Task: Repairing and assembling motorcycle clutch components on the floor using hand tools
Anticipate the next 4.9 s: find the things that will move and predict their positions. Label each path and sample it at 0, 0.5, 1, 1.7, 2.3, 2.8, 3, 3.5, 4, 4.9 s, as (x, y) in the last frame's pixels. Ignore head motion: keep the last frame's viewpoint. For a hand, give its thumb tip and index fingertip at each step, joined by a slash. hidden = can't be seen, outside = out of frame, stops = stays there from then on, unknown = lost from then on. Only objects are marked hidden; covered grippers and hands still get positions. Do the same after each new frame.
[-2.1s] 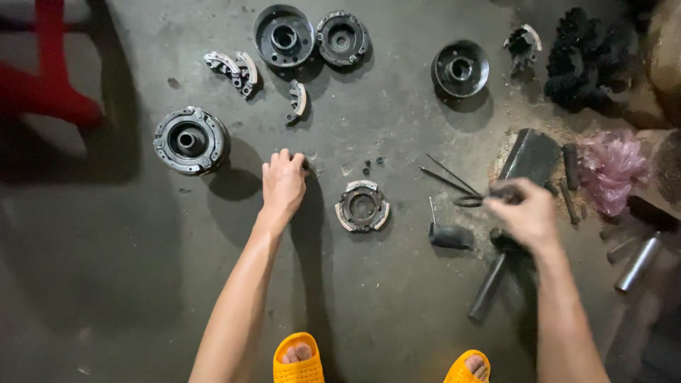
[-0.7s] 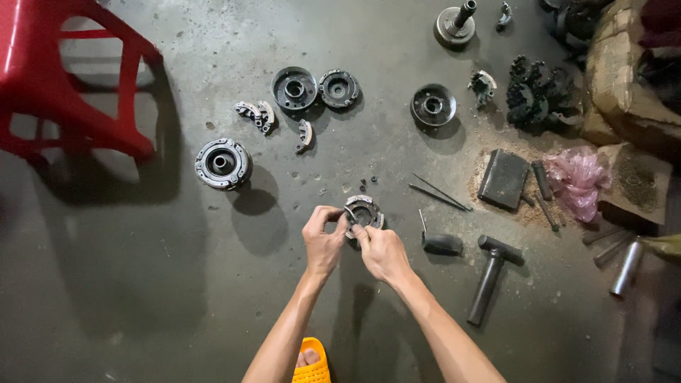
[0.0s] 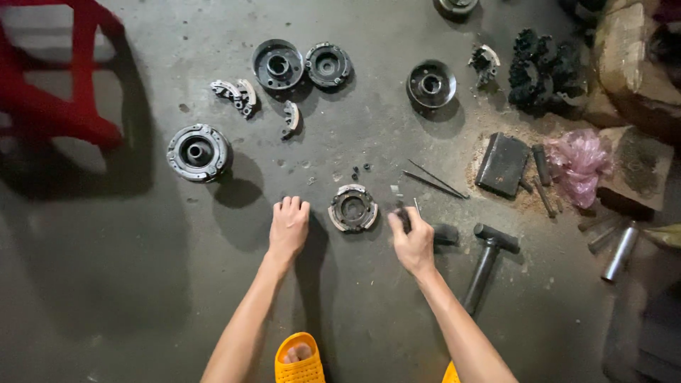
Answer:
three-shoe clutch plate assembly: (352, 209) (358, 205) (368, 220) (352, 195) stops
dark-handled pliers: (403, 216) (373, 247) (377, 248) (376, 249) (379, 232) (375, 230) (375, 230) (376, 231) (369, 229) (368, 233)
left hand: (306, 213)/(306, 212) (350, 230)/(354, 178) (360, 243)/(363, 190) (290, 213)/(287, 206) (311, 200)/(305, 198) (314, 201)/(311, 196) (312, 196)/(310, 193) (310, 198)/(308, 198) (344, 211)/(342, 213) (355, 214)/(350, 212)
right hand: (390, 218)/(391, 220) (373, 258)/(376, 270) (376, 262)/(382, 272) (373, 257)/(372, 270) (374, 241)/(376, 254) (371, 238)/(373, 249) (369, 237)/(375, 251) (370, 239)/(376, 252) (363, 239)/(369, 251) (365, 242)/(368, 252)

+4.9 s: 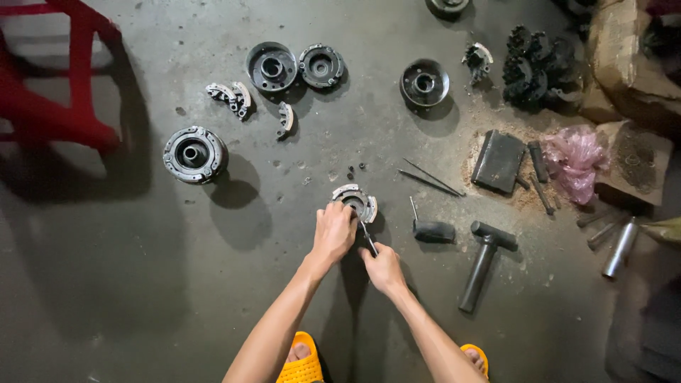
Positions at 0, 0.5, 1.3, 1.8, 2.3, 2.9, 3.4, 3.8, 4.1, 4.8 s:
three-shoe clutch plate assembly: (353, 206) (356, 198) (363, 199) (361, 201) (361, 200) (363, 200) (366, 197) (364, 197) (363, 195) (357, 190)
dark-handled pliers: (369, 240) (374, 232) (399, 242) (401, 238) (401, 238) (400, 240) (400, 236) (397, 238) (396, 236) (393, 230)
left hand: (356, 222)/(351, 220) (360, 226)/(361, 211) (363, 229)/(369, 223) (365, 230)/(371, 224) (366, 227)/(371, 220) (365, 224)/(371, 218) (364, 222)/(369, 216) (362, 220)/(368, 214) (361, 219)/(367, 213) (360, 214)/(362, 209)
right hand: (366, 250)/(369, 259) (374, 245)/(377, 260) (395, 231)/(398, 243) (394, 228)/(403, 229) (389, 225)/(402, 225) (385, 238)/(397, 239) (387, 231)/(398, 232) (388, 222)/(396, 227) (385, 221)/(395, 224) (382, 218)/(393, 221)

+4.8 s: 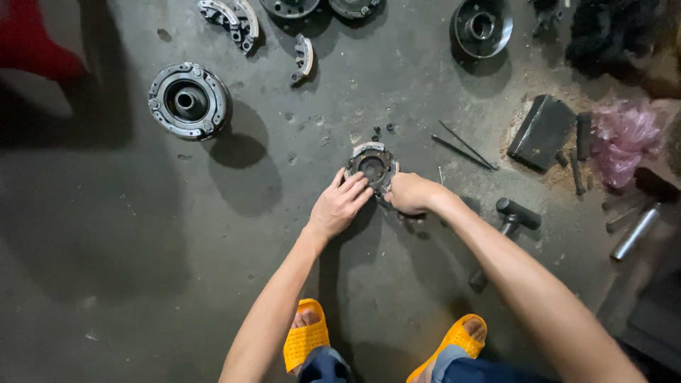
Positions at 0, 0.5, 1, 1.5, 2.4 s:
three-shoe clutch plate assembly: (372, 168) (390, 186) stops
dark-handled pliers: (402, 212) (410, 175) (409, 208) (399, 197) (370, 194)
left hand: (367, 195)/(370, 189) (338, 177)/(337, 171) (337, 158)/(337, 156) (360, 179)/(364, 172) (360, 185)/(361, 182)
right hand: (391, 199)/(401, 202) (407, 188)/(410, 186) (401, 208)/(407, 208) (390, 195)/(385, 207) (368, 203)/(377, 223)

